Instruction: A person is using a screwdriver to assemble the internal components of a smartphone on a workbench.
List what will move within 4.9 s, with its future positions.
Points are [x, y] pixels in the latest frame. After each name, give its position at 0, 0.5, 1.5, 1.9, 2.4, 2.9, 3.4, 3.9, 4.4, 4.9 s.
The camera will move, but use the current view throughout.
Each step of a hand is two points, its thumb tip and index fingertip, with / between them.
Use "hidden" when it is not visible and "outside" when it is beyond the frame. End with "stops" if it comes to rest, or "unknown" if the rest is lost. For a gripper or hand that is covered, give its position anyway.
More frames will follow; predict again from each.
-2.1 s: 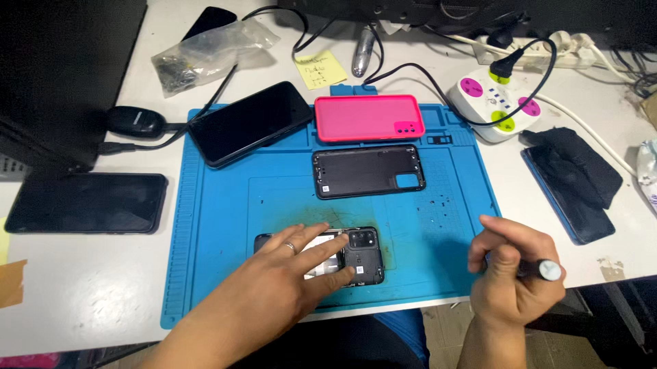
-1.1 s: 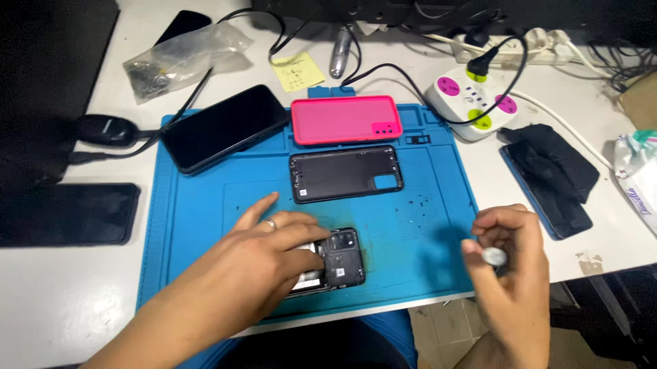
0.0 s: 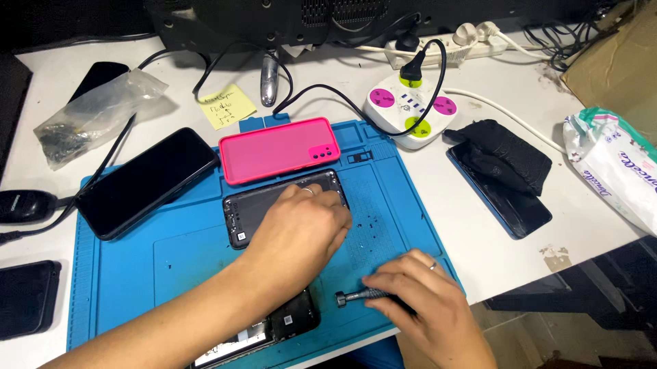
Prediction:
metal precision screwdriver: [378, 293] [406, 294] [382, 272] [382, 272] [382, 272] [382, 272] [382, 272] [382, 272] [382, 272] [376, 269]
left hand: [341, 233]/[335, 236] [363, 239]/[350, 251] [317, 281]/[322, 292] [312, 300]/[317, 304] [299, 321]/[294, 330] [262, 337]/[259, 341] [275, 335]/[274, 335] [280, 334]/[274, 340] [269, 345]/[269, 316] [260, 350]/[276, 314]
right hand: [366, 303]/[366, 280] [391, 303]/[389, 283] [322, 322]/[315, 306] [321, 331]/[312, 316] [328, 349]/[310, 326] [319, 309]/[291, 303] [324, 301]/[293, 303] [323, 306]/[296, 302] [324, 307]/[295, 304] [341, 306]/[319, 278]

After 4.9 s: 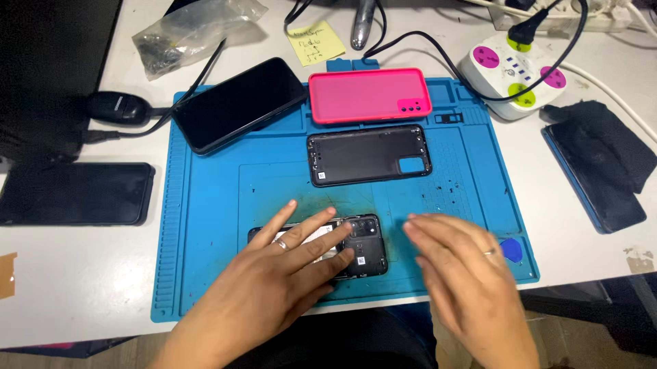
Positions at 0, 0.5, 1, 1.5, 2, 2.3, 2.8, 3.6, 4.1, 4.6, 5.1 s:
metal precision screwdriver: [458, 233] [447, 231] [395, 269] [373, 266] [369, 268] [365, 271] [334, 252] [369, 274] [355, 277] [340, 283] [350, 274]
left hand: [332, 284]/[354, 254] [321, 287]/[345, 259] [315, 285]/[339, 260] [314, 285]/[338, 261] [313, 286]/[337, 260] [312, 286]/[338, 260] [315, 286]/[333, 267] [313, 283]/[337, 263] stops
right hand: [419, 259]/[405, 228] [439, 243]/[431, 214] [400, 278]/[414, 262] [381, 270]/[391, 257] [373, 276]/[386, 260] [369, 280]/[380, 263] [321, 267]/[337, 247] [358, 275]/[382, 271] [361, 278]/[357, 263] [355, 286]/[350, 275] [359, 265]/[351, 263]

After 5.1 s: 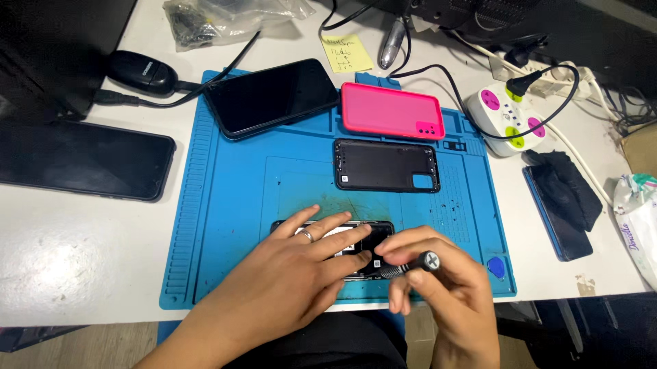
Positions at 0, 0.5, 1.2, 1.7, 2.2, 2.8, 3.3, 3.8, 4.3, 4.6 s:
metal precision screwdriver: [400, 270] [402, 272] [405, 267] [411, 271] [413, 277] [408, 273] [408, 277] [410, 286] [409, 263] [410, 261]
right hand: [408, 262]/[390, 261] [405, 274]/[410, 271] [395, 274]/[403, 261] [411, 282]/[397, 265] [384, 277]/[408, 268] [419, 281]/[393, 248] [396, 285]/[394, 268] [387, 268]/[401, 293] [420, 267]/[397, 246] [421, 260]/[402, 245]

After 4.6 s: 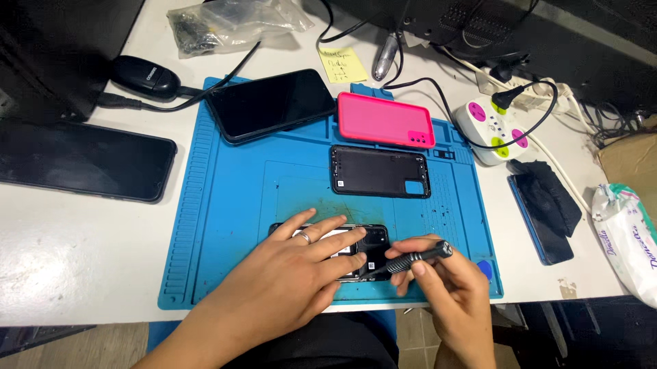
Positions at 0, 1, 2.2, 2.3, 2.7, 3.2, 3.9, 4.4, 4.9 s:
metal precision screwdriver: [404, 262] [402, 269] [456, 259] [519, 249] [540, 244] [547, 254] [546, 254] [540, 252] [536, 249]
left hand: [341, 282]/[364, 263] [341, 281]/[362, 265] [339, 282]/[366, 263] [342, 284]/[368, 263] [338, 282]/[371, 257] [425, 213]/[420, 210] [453, 211]/[446, 221] [391, 244]/[395, 248] [392, 258]/[387, 270]
right hand: [415, 261]/[397, 247] [390, 273]/[403, 264] [446, 255]/[452, 253] [520, 243]/[522, 242] [552, 238]/[541, 237] [561, 252]/[546, 247] [560, 251]/[546, 248] [556, 246]/[544, 245] [549, 242]/[540, 243]

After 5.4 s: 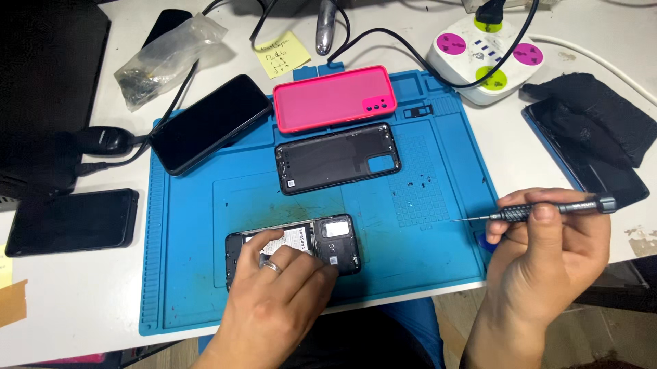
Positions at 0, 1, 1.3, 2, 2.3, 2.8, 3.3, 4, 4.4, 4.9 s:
metal precision screwdriver: [534, 212] [533, 214] [528, 212] [522, 209] [522, 210] [505, 208] [367, 257] [355, 261] [349, 262] [337, 271]
left hand: [328, 266]/[328, 277] [328, 267]/[326, 276] [313, 281]/[315, 272] [317, 303]/[330, 284] [318, 291]/[327, 280] [313, 292]/[321, 277] [308, 282]/[322, 264] [305, 283]/[321, 263] [305, 286]/[322, 264] [307, 289]/[322, 267]
right hand: [543, 201]/[540, 202] [542, 203]/[538, 205] [540, 199]/[536, 203] [532, 197]/[530, 200] [530, 198]/[529, 201] [512, 197]/[511, 196] [359, 260]/[359, 247] [344, 267]/[347, 252] [356, 261]/[348, 252] [343, 272]/[341, 263]

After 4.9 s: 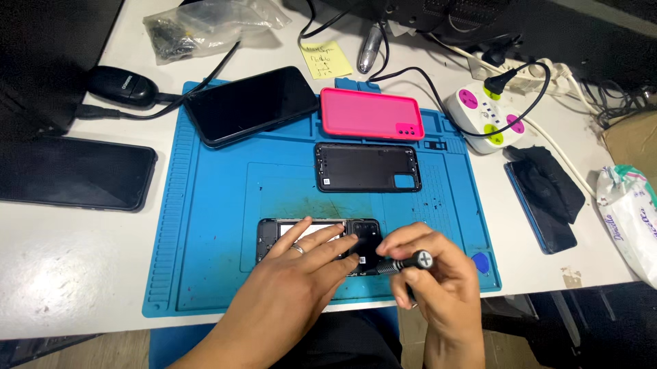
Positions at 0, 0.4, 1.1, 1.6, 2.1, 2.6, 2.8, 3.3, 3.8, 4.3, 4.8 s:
metal precision screwdriver: [395, 265] [392, 268] [395, 264] [392, 271] [404, 263] [390, 272] [393, 267] [401, 267] [398, 270] [401, 253] [396, 261]
right hand: [406, 267]/[395, 260] [400, 270]/[400, 264] [409, 262]/[390, 256] [395, 271]/[400, 267] [392, 266]/[412, 261] [399, 279]/[384, 266] [382, 276]/[399, 267] [392, 276]/[388, 257] [378, 273]/[385, 266] [386, 260]/[392, 242] [393, 266]/[389, 255]

